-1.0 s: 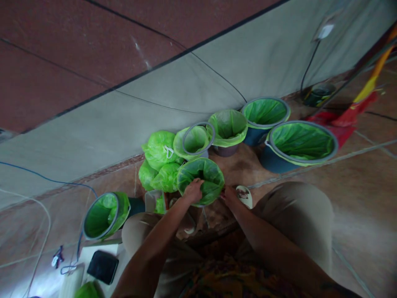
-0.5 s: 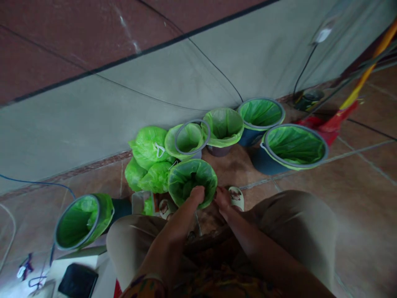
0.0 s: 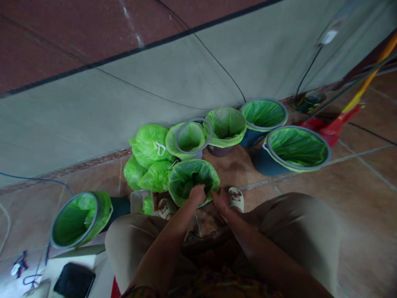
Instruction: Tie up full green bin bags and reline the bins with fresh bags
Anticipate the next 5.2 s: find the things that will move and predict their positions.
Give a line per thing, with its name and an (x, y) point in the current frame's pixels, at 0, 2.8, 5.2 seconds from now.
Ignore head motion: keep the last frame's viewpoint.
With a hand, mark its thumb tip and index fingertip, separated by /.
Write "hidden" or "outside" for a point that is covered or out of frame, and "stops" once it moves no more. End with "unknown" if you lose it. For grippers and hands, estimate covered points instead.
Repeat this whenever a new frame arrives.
right hand: (212, 190)/(214, 191) (218, 182)/(216, 187) (206, 164)/(206, 159)

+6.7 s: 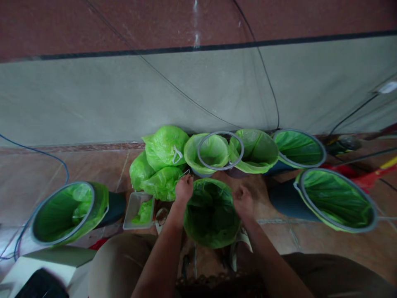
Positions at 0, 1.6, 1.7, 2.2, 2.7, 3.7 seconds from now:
gray plastic bin ring: (220, 151) (220, 151) (220, 150) (215, 185) (210, 206) (211, 209)
right hand: (232, 191)/(236, 186) (225, 165)/(225, 168) (226, 161)/(226, 165) (243, 196)/(242, 199) (240, 210)/(237, 210) (238, 211)/(237, 215)

